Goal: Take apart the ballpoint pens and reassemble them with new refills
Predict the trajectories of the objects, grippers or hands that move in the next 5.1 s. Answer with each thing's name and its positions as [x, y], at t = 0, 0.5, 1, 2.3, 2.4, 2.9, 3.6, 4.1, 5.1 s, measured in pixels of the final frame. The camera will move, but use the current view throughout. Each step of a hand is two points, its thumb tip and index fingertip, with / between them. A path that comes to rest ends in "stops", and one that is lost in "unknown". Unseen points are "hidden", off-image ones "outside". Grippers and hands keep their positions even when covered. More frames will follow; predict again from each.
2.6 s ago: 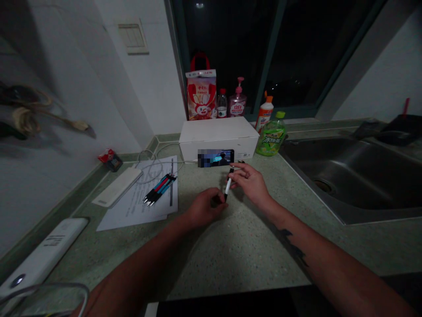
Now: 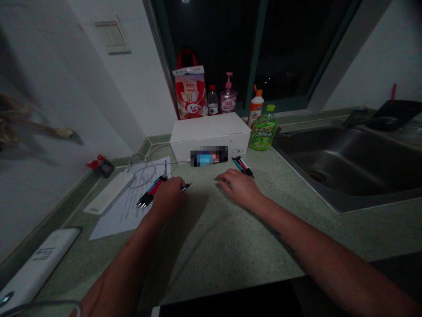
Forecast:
blue ballpoint pen barrel: [185, 188] [209, 185] [210, 186] [211, 190] [211, 190] [210, 190] [213, 190] [216, 190] [213, 184]
left hand: [181, 190]/[183, 190] [204, 190]/[206, 185] [203, 187]/[206, 186] [207, 190]/[209, 188] [206, 189]/[209, 187] [209, 191]/[211, 190] [209, 193]/[212, 192] [197, 186]/[198, 186] [202, 189]/[204, 188]
right hand: [221, 182]/[218, 179] [219, 184]/[218, 187] [220, 184]/[218, 186] [215, 190]/[214, 190] [216, 188]/[214, 191] [216, 190]/[213, 191] [217, 191]/[214, 189] [225, 187]/[217, 187] [221, 183]/[218, 180]

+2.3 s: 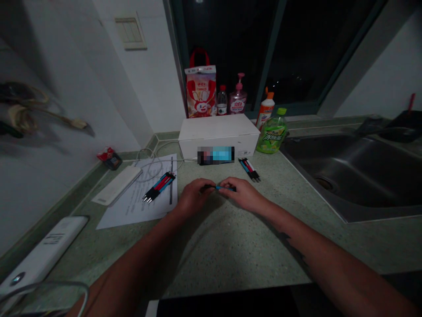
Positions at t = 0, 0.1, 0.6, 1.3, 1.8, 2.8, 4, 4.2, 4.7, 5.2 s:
blue ballpoint pen barrel: [222, 188] [222, 187] [220, 187] [223, 188] [224, 188] [222, 182] [222, 179] stops
black pen grip section: [210, 187] [210, 186] [211, 187] [209, 190] [199, 185] [204, 187] [212, 190] [212, 189] [214, 189] [218, 184]
thin white pen refill: hidden hidden hidden hidden [208, 180] [213, 182] [225, 195] [224, 194] stops
left hand: [212, 188]/[214, 186] [212, 188]/[214, 186] [214, 190]/[216, 188] [214, 192]/[217, 191] [202, 184]/[203, 184] [207, 187]/[208, 187] [214, 190]/[216, 191] [214, 189]/[216, 190] [219, 193]/[221, 184] [211, 185]/[213, 185]
right hand: [220, 189]/[219, 189] [221, 187]/[218, 190] [221, 189]/[218, 190] [222, 190]/[219, 188] [229, 187]/[221, 187] [226, 183]/[223, 180] [236, 191]/[232, 194] [233, 193]/[231, 193] [221, 194]/[218, 190] [225, 182]/[225, 188]

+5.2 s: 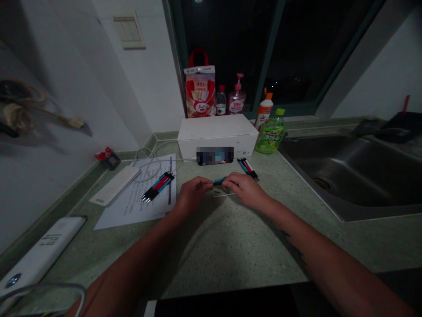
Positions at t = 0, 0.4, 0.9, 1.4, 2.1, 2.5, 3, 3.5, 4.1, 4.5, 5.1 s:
black pen grip section: [217, 185] [218, 185] [220, 186] [220, 186] [222, 204] [221, 190] [220, 186] [221, 186] [221, 185] [218, 184] [227, 201]
left hand: [210, 185]/[212, 186] [209, 184]/[210, 187] [212, 186]/[212, 187] [212, 187]/[212, 189] [205, 194]/[208, 194] [214, 193]/[216, 193] [215, 188]/[214, 188] [215, 188]/[214, 187] [214, 187]/[213, 186] [215, 186]/[213, 186] [218, 202]/[220, 200]
right hand: [224, 183]/[224, 189] [221, 188]/[221, 181] [221, 187]/[219, 187] [222, 187]/[219, 187] [222, 208]/[220, 204] [223, 194]/[222, 191] [221, 188]/[220, 187] [220, 187]/[220, 188] [220, 188]/[220, 185] [222, 185]/[222, 188] [227, 187]/[229, 187]

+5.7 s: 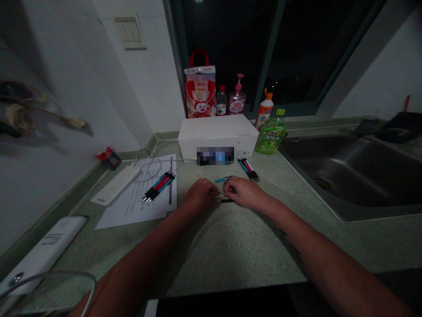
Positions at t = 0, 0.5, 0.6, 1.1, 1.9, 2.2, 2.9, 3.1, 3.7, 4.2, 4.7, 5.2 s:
blue ballpoint pen barrel: [224, 179] [224, 179] [224, 179] [226, 179] [226, 186] [224, 186] [226, 178] [228, 176] [232, 175] [224, 177] hidden hidden
black pen grip section: [226, 201] [226, 201] [226, 201] [226, 201] [226, 201] [226, 201] [226, 201] [226, 201] [226, 201] [226, 201] [210, 181] [205, 177]
thin white pen refill: [221, 195] [219, 194] [219, 194] [224, 194] [224, 194] [224, 194] [224, 194] [224, 194] [216, 177] [215, 179] [222, 174] [218, 176]
left hand: [214, 193]/[216, 193] [207, 193]/[209, 196] [208, 194]/[210, 196] [218, 192]/[225, 185] [212, 188]/[212, 190] [212, 187]/[214, 189] [215, 193]/[216, 189] [213, 194]/[214, 195] [203, 179]/[207, 179] [212, 183]/[212, 173] [208, 182]/[209, 181] [200, 178]/[203, 177]
right hand: [227, 193]/[226, 194] [229, 192]/[229, 195] [229, 193]/[229, 195] [228, 180]/[224, 177] [228, 186]/[228, 186] [225, 188]/[225, 186] [227, 182]/[226, 180] [229, 180]/[225, 175] [236, 178]/[229, 173] [231, 184]/[218, 178] [236, 179]/[223, 173] [237, 182]/[222, 175]

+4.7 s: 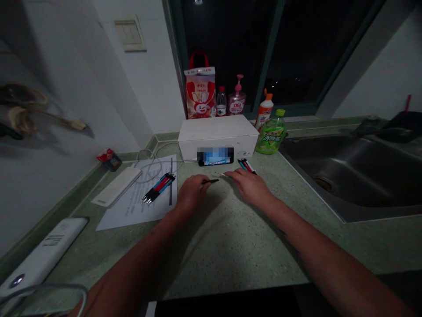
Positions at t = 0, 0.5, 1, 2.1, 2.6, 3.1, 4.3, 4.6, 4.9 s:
black pen grip section: [210, 181] [206, 177] [206, 178] [216, 187] stops
left hand: [208, 183]/[210, 182] [201, 179]/[204, 177] [201, 179]/[203, 178] [211, 185]/[211, 186] [211, 187]/[211, 186] [210, 189]/[212, 187] [211, 190]/[213, 188] [214, 187]/[214, 186] [212, 185]/[213, 187]
right hand: [236, 180]/[224, 174] [238, 182]/[223, 176] [238, 183]/[223, 176] [223, 190]/[221, 186] [224, 188]/[222, 186] [223, 188]/[222, 193] stops

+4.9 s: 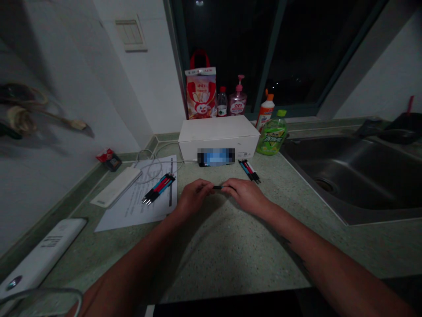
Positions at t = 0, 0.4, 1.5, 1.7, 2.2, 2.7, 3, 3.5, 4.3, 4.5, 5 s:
blue ballpoint pen barrel: [223, 188] [222, 186] [228, 188] [224, 188] [224, 189] [225, 189] [224, 189] [231, 179] [231, 179] [231, 174] [258, 165]
black pen grip section: [216, 188] [216, 186] [216, 187] [216, 188] [216, 189] [217, 189] [218, 189] [223, 193] [223, 193] [224, 190] hidden
left hand: [212, 186]/[213, 188] [212, 187]/[211, 187] [209, 187]/[211, 192] [209, 188]/[211, 192] [210, 189]/[211, 193] [210, 189]/[212, 194] [210, 189]/[211, 192] [222, 200]/[220, 200] [221, 200]/[219, 198] [221, 198]/[219, 197] [184, 176]/[181, 171]
right hand: [222, 189]/[223, 191] [223, 188]/[223, 190] [224, 190]/[223, 188] [225, 189]/[225, 192] [225, 189]/[224, 195] [225, 190]/[225, 194] [225, 190]/[226, 195] [232, 170]/[234, 163] [231, 171]/[230, 161] [222, 182]/[220, 168] [259, 168]/[261, 164]

